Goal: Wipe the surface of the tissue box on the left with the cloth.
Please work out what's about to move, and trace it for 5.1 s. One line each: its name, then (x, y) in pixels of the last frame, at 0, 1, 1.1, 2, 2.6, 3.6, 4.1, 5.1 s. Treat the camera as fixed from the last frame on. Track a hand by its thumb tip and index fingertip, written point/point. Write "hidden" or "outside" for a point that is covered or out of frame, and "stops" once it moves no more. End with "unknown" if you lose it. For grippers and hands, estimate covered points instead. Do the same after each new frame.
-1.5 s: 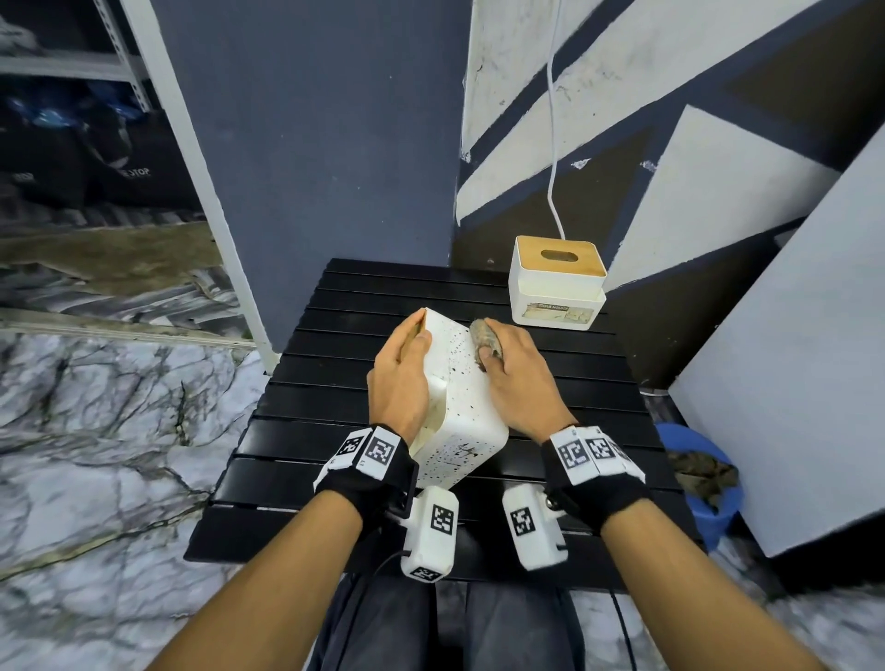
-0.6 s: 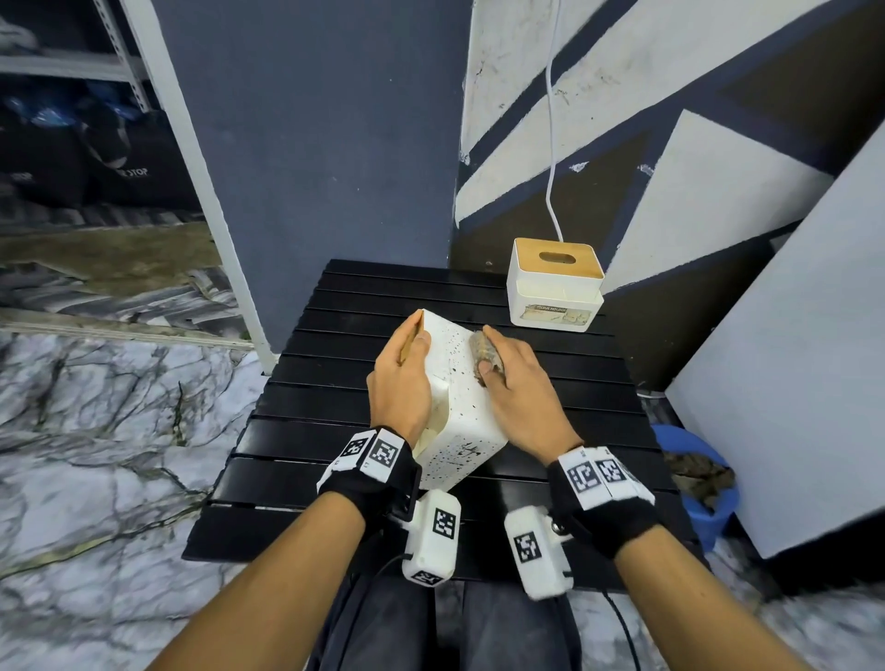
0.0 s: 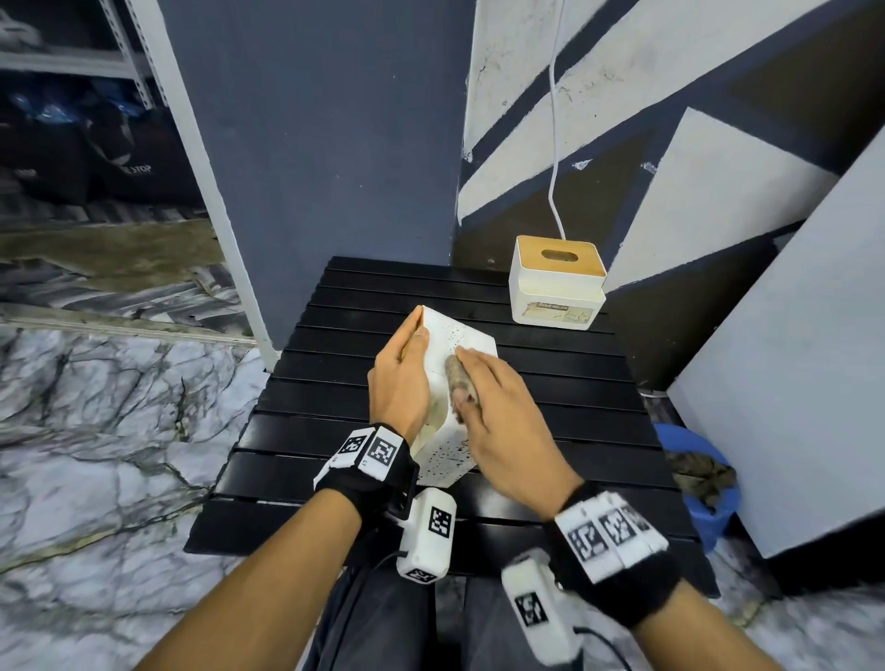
white tissue box with wooden lid: (442, 396) (455, 394) (455, 395) (448, 396) (448, 400) (459, 397) (446, 401) (450, 374)
gray-brown cloth: (460, 383) (459, 320) (459, 323) (458, 344) (450, 352) (452, 309) (438, 335) (486, 306)
left hand: (419, 332)/(423, 308) (421, 329)/(426, 304) (420, 328)/(426, 305) (414, 329)/(427, 307) (423, 325)/(438, 305) (429, 324)/(439, 304) (416, 327)/(431, 305) (425, 299)/(425, 287)
right hand: (456, 391)/(455, 347) (458, 323)/(459, 296) (459, 331)/(461, 301) (455, 353)/(456, 315) (446, 358)/(446, 319) (449, 315)/(449, 287) (437, 339)/(434, 304) (480, 292)/(469, 282)

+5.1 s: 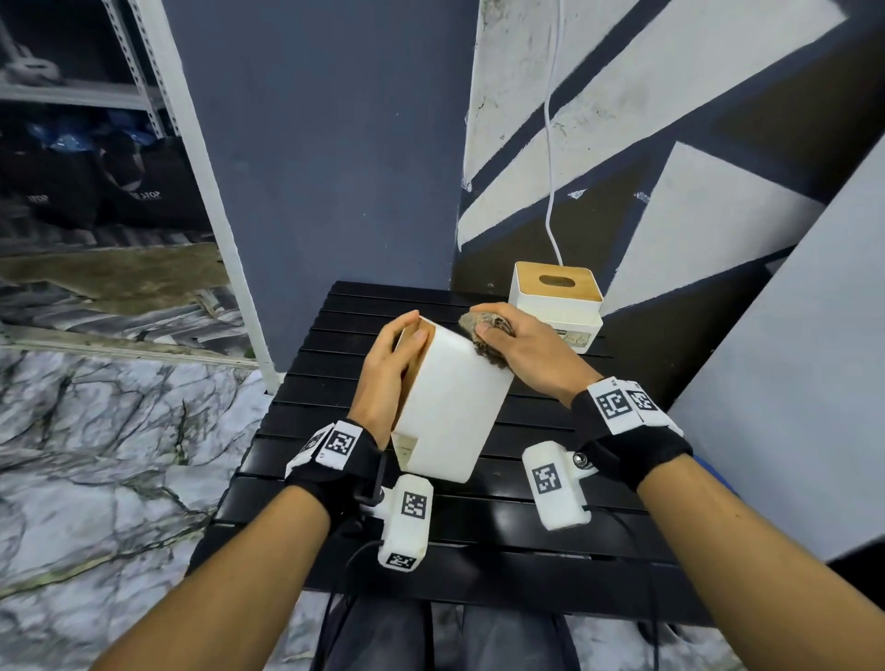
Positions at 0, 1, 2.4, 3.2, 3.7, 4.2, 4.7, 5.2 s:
white tissue box with wooden lid: (451, 400) (429, 425) (437, 425) (445, 426) (440, 428) (437, 426) (451, 427) (436, 432)
gray-brown cloth: (485, 333) (467, 418) (474, 411) (487, 423) (460, 401) (457, 417) (467, 357) (449, 428)
left hand: (426, 327)/(426, 315) (410, 356)/(424, 341) (421, 357)/(433, 338) (432, 357)/(444, 340) stops
right hand: (480, 320)/(468, 311) (460, 427)/(466, 384) (470, 421)/(473, 379) (484, 430)/(485, 388) (454, 410)/(459, 366) (451, 429)/(453, 379) (462, 362)/(464, 331) (442, 437)/(446, 385)

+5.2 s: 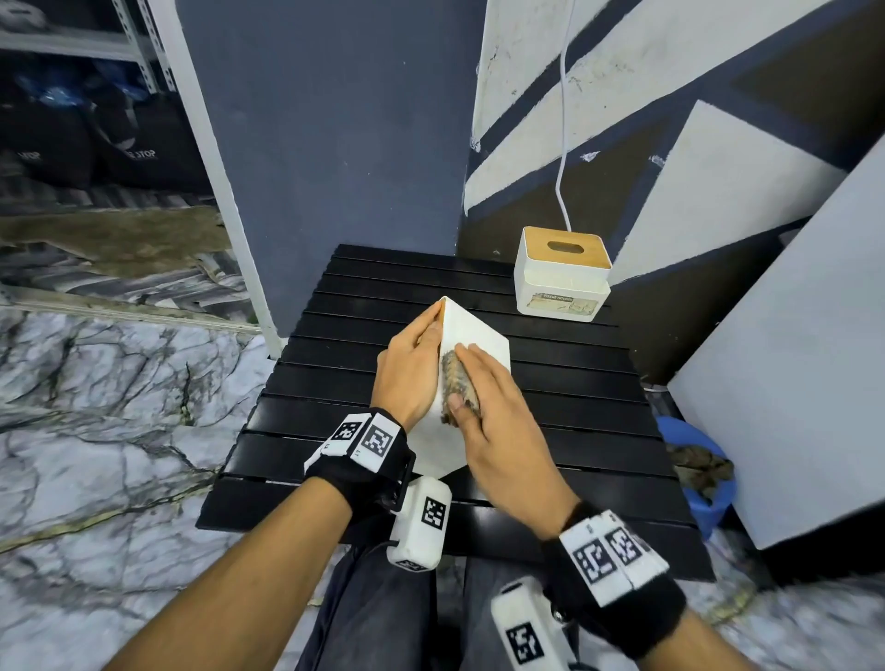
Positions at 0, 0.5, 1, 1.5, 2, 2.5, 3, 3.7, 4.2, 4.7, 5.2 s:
white tissue box with wooden lid: (442, 390) (444, 390) (454, 387) (445, 376) (456, 364) (440, 378) (447, 378) (442, 376) (442, 378) (447, 378) (455, 379)
gray-brown cloth: (456, 385) (461, 357) (459, 324) (474, 324) (517, 331) (486, 384) (485, 321) (479, 309) (480, 376) (487, 351) (476, 316)
left hand: (435, 316)/(448, 296) (434, 315)/(449, 295) (431, 315)/(445, 295) (424, 310)/(433, 322) (436, 295)/(440, 281) (422, 323)/(431, 311) (425, 322)/(430, 301) (418, 323)/(424, 305) (421, 324)/(427, 307) (432, 322)/(437, 304) (440, 324)/(444, 304)
right hand: (449, 393)/(454, 342) (452, 366)/(457, 320) (452, 330)/(454, 292) (461, 308)/(454, 286) (510, 323)/(500, 296) (480, 395)/(482, 350) (481, 328)/(484, 299) (476, 313)/(478, 288) (478, 384)/(478, 341) (486, 360)/(487, 322) (472, 319)/(478, 288)

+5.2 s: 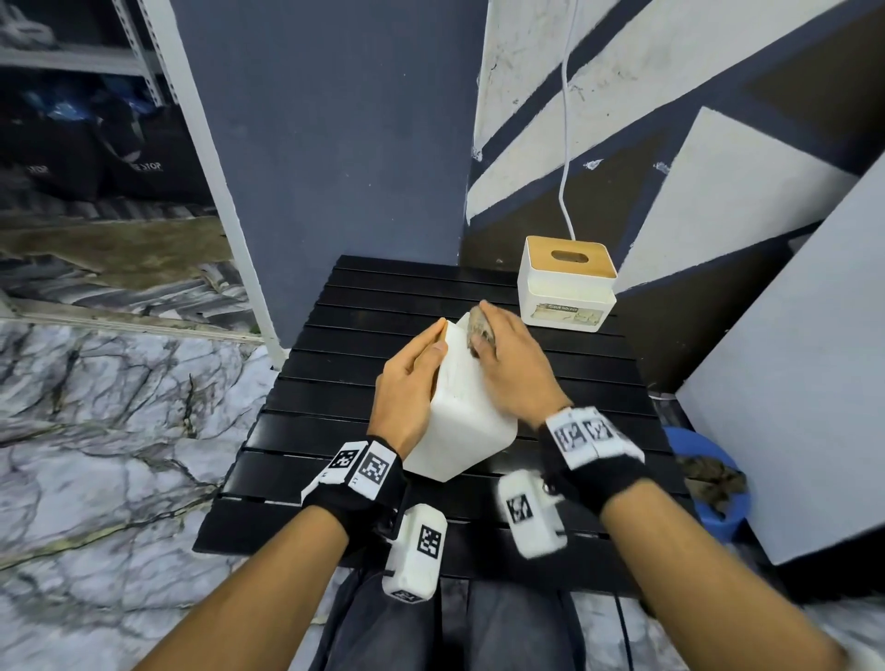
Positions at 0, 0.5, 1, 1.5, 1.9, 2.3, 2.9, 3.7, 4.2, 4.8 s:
white tissue box with wooden lid: (458, 397) (444, 397) (455, 396) (455, 408) (440, 403) (450, 400) (443, 400) (445, 385) (421, 397) (415, 400)
gray-brown cloth: (478, 331) (471, 392) (479, 338) (461, 338) (455, 391) (449, 333) (441, 325) (508, 341) (488, 385) (466, 413)
left hand: (442, 341)/(446, 320) (435, 342)/(443, 321) (433, 342)/(440, 322) (441, 341)/(453, 320) (430, 340)/(441, 321) (427, 340)/(438, 319) (415, 335)/(432, 357) (421, 358)/(418, 319) (396, 348)/(401, 318) (388, 352)/(397, 331)
right hand: (475, 335)/(481, 302) (467, 406)/(467, 356) (474, 345)/(474, 309) (457, 346)/(461, 309) (451, 407)/(451, 353) (448, 339)/(444, 300) (440, 329)/(437, 294) (502, 327)/(489, 310) (480, 387)/(480, 350) (466, 428)/(464, 378)

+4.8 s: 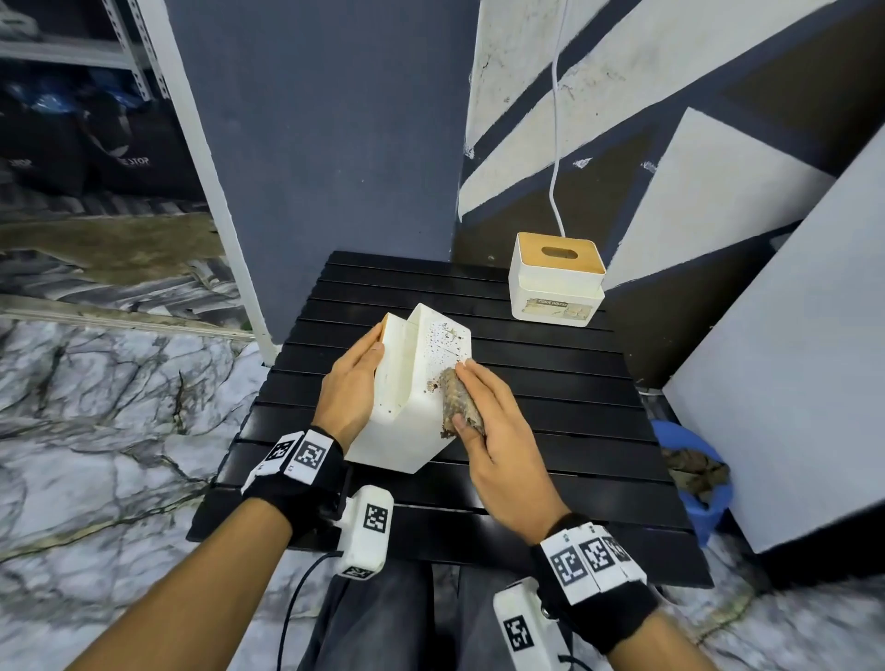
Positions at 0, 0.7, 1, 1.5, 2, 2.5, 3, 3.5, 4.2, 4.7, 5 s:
gray-brown cloth: (458, 401) (465, 344) (463, 377) (473, 365) (448, 366) (441, 364) (435, 307) (446, 372) (452, 369) (432, 303) (425, 335)
left hand: (382, 343)/(391, 323) (380, 341)/(389, 316) (382, 342)/(392, 317) (391, 339)/(400, 314) (388, 342)/(397, 317) (381, 341)/(390, 315) (382, 341)/(392, 313) (385, 341)/(395, 313) (386, 341)/(397, 313) (381, 344)/(389, 315) (367, 353)/(369, 325)
right hand: (458, 416)/(456, 367) (464, 351)/(464, 317) (461, 386)/(460, 345) (473, 373)/(472, 335) (445, 374)/(444, 333) (440, 377)/(435, 333) (432, 311)/(430, 285) (440, 380)/(436, 337) (447, 379)/(443, 338) (422, 303)/(427, 280) (397, 361)/(423, 302)

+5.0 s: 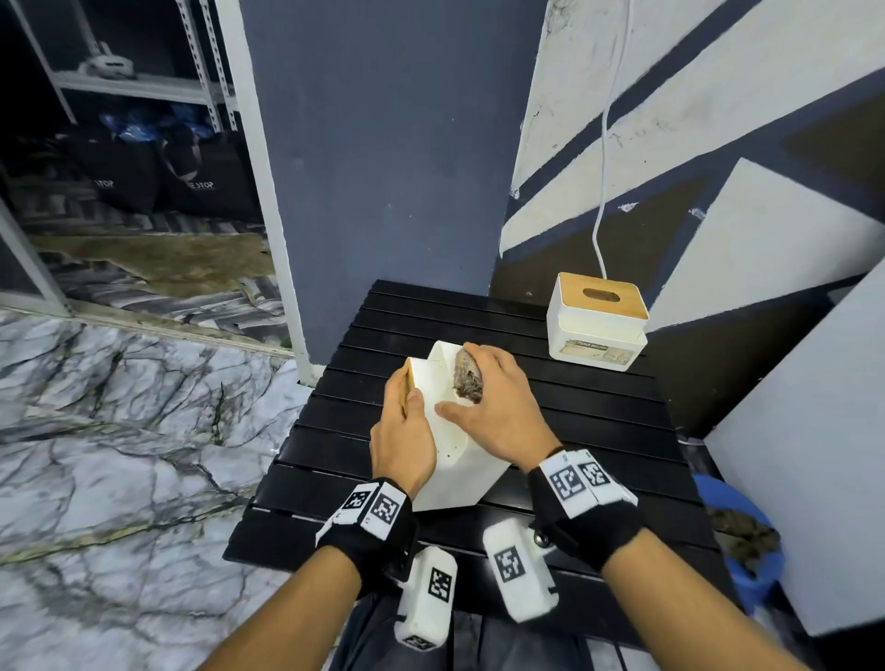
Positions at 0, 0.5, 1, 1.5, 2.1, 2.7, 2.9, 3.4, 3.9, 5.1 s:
white tissue box with wooden lid: (449, 432) (466, 440) (491, 437) (495, 434) stops
gray-brown cloth: (467, 375) (513, 386) (521, 396) (576, 401) (560, 418) (548, 414) (521, 422) (548, 406) (551, 407) (529, 445)
left hand: (409, 389)/(413, 361) (418, 401)/(409, 381) (469, 463)/(472, 351) (479, 469)/(473, 359) (494, 471)/(468, 364) (495, 471)/(469, 364) (497, 473)/(468, 366) (495, 471)/(467, 364) (504, 469)/(467, 368) (509, 470)/(470, 365)
right hand: (438, 399)/(467, 342) (499, 412)/(489, 358) (521, 428)/(489, 382) (556, 420)/(554, 369) (552, 430)/(559, 393) (545, 428)/(547, 394) (512, 438)/(509, 410) (537, 416)/(545, 394) (543, 411)/(554, 388) (527, 469)/(513, 422)

